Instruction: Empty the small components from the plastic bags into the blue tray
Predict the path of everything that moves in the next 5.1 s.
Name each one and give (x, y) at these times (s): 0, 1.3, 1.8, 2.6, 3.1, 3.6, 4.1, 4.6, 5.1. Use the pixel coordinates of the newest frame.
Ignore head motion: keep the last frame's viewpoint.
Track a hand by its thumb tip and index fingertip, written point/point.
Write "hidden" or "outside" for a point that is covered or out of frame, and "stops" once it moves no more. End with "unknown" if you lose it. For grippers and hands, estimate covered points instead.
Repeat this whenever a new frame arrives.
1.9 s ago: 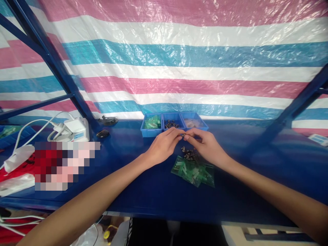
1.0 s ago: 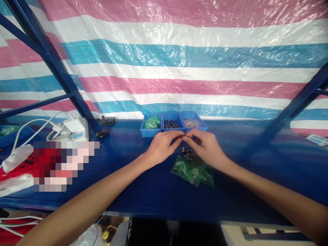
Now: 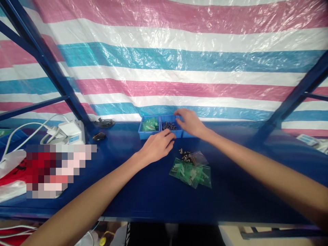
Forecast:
small black component: hidden (180, 148) (180, 145) (177, 142) (177, 140) (178, 140) (178, 141) (178, 141) (179, 143)
left hand: (173, 141)/(175, 139) (179, 150)/(177, 149) (179, 148)/(178, 145) (176, 144)/(176, 142) (175, 142)/(176, 140) (176, 142)/(178, 138) (177, 142)/(178, 140) (176, 143)/(178, 140) (176, 145)/(179, 142)
right hand: (178, 119)/(174, 116) (183, 147)/(182, 151) (183, 144)/(182, 147) (180, 141)/(179, 146) (180, 141)/(179, 144) (180, 141)/(177, 142) (180, 142)/(177, 142) (181, 143)/(179, 142) (182, 144)/(181, 145)

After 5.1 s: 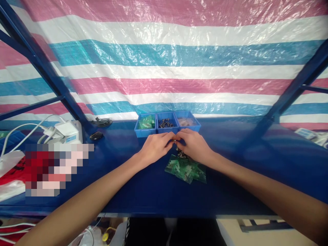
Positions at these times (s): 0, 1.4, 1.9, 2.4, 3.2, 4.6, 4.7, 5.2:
small black component: (175, 140) (173, 137) (175, 136) (174, 135) (173, 134) (173, 137) (175, 135) (171, 119)
left hand: (172, 142)/(175, 139) (171, 139)/(176, 133) (173, 137)/(175, 134) (172, 135)/(173, 136) (173, 137)/(173, 136) (173, 137)/(172, 135) (172, 136)/(171, 133) (173, 143)/(174, 142)
right hand: (178, 141)/(177, 142) (175, 138)/(174, 142) (177, 135)/(176, 141) (175, 136)/(175, 138) (177, 135)/(173, 135) (173, 135)/(174, 141) (175, 134)/(176, 137) (173, 119)/(170, 121)

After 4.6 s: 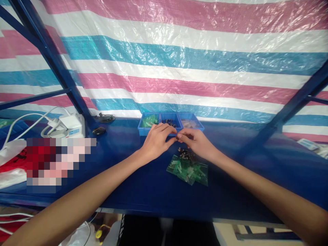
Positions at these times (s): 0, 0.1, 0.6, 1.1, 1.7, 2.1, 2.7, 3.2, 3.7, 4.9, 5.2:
small black component: (177, 137) (179, 135) (175, 120) hidden hidden hidden hidden hidden hidden hidden hidden
small black component: hidden hidden hidden (179, 148) (179, 142) (178, 139) stops
left hand: (177, 138)/(176, 135) (175, 137)/(175, 133) (177, 144)/(177, 143) (178, 150)/(177, 148) (178, 142)/(175, 141) (177, 137)/(177, 140) (177, 141)/(174, 142) (178, 139)/(176, 140) (177, 140)/(177, 137) (175, 141)/(173, 143) (178, 142)/(173, 143)
right hand: (177, 135)/(178, 142) (179, 134)/(179, 138) (178, 120)/(174, 122) (182, 146)/(181, 149) (183, 145)/(179, 146) (180, 142)/(178, 144) (180, 138)/(180, 141) (179, 141)/(179, 145) (180, 139)/(181, 146) (179, 141)/(181, 142) (180, 140)/(177, 139)

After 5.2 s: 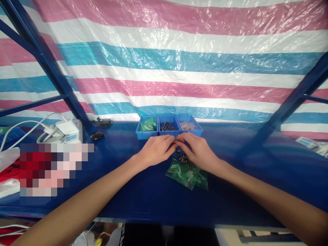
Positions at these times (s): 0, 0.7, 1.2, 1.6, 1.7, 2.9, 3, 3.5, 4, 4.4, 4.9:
small black component: (176, 141) (177, 141) (174, 124) hidden hidden hidden hidden hidden hidden hidden hidden
left hand: (176, 145)/(171, 146) (176, 139)/(169, 145) (170, 142)/(168, 143) (170, 143)/(168, 145) (170, 143)/(168, 145) (173, 144)/(171, 145) (173, 144)/(171, 145) (175, 144)/(171, 142) (175, 142)/(175, 141) (173, 141)/(175, 140) (175, 143)/(173, 144)
right hand: (179, 143)/(176, 142) (178, 143)/(179, 147) (175, 124)/(174, 125) (179, 149)/(176, 150) (179, 149)/(177, 150) (178, 142)/(175, 143) (178, 142)/(175, 143) (180, 142)/(177, 144) (179, 142)/(179, 145) (177, 144)/(179, 148) (177, 142)/(177, 143)

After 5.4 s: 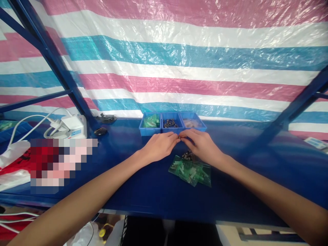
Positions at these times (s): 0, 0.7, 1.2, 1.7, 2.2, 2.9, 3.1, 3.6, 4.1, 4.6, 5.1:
small plastic bag of green parts: (178, 167) (178, 167) (178, 167) (178, 167) (178, 167) (178, 167) (177, 167) (172, 161) (170, 154) (165, 141) (168, 141)
small black component: (179, 137) (180, 136) (180, 135) (179, 134) (177, 123) hidden hidden hidden hidden hidden hidden
left hand: (179, 140)/(176, 141) (177, 138)/(181, 134) (176, 136)/(180, 135) (177, 136)/(179, 138) (172, 135)/(174, 135) (189, 167)/(182, 156) (184, 176)/(178, 158) (178, 170)/(178, 153) (176, 161)/(183, 153) (171, 136)/(173, 135) (173, 136)/(173, 134)
right hand: (183, 138)/(178, 138) (180, 136)/(180, 140) (181, 137)/(183, 142) (182, 137)/(180, 136) (178, 123)/(176, 123) (190, 151)/(191, 151) (186, 153)/(186, 152) (183, 149)/(182, 150) (184, 143)/(184, 147) (179, 157)/(178, 156) (186, 149)/(179, 152)

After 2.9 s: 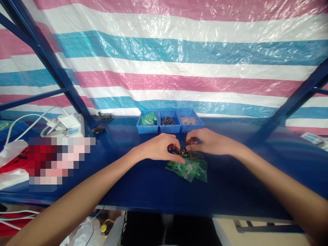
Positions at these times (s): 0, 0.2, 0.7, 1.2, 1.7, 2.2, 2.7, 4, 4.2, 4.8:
small plastic bag of green parts: (176, 165) (174, 164) (169, 158) (166, 151) (162, 138) (165, 138) (167, 138) (177, 131) (177, 130) (185, 130)
left hand: (185, 164)/(179, 153) (181, 172)/(175, 155) (174, 167)/(175, 150) (172, 158)/(180, 150) (168, 133)/(170, 133) (170, 133)/(170, 132) (171, 132)/(171, 131) (176, 134)/(174, 137) (178, 134)/(170, 139) (176, 136)/(180, 128)
right hand: (186, 148)/(188, 148) (182, 150)/(183, 149) (179, 146)/(178, 147) (181, 140)/(181, 144) (175, 154)/(175, 153) (183, 146)/(175, 149) (181, 142)/(175, 141) (182, 129)/(182, 126) (180, 132)/(186, 136) (182, 133)/(186, 138)

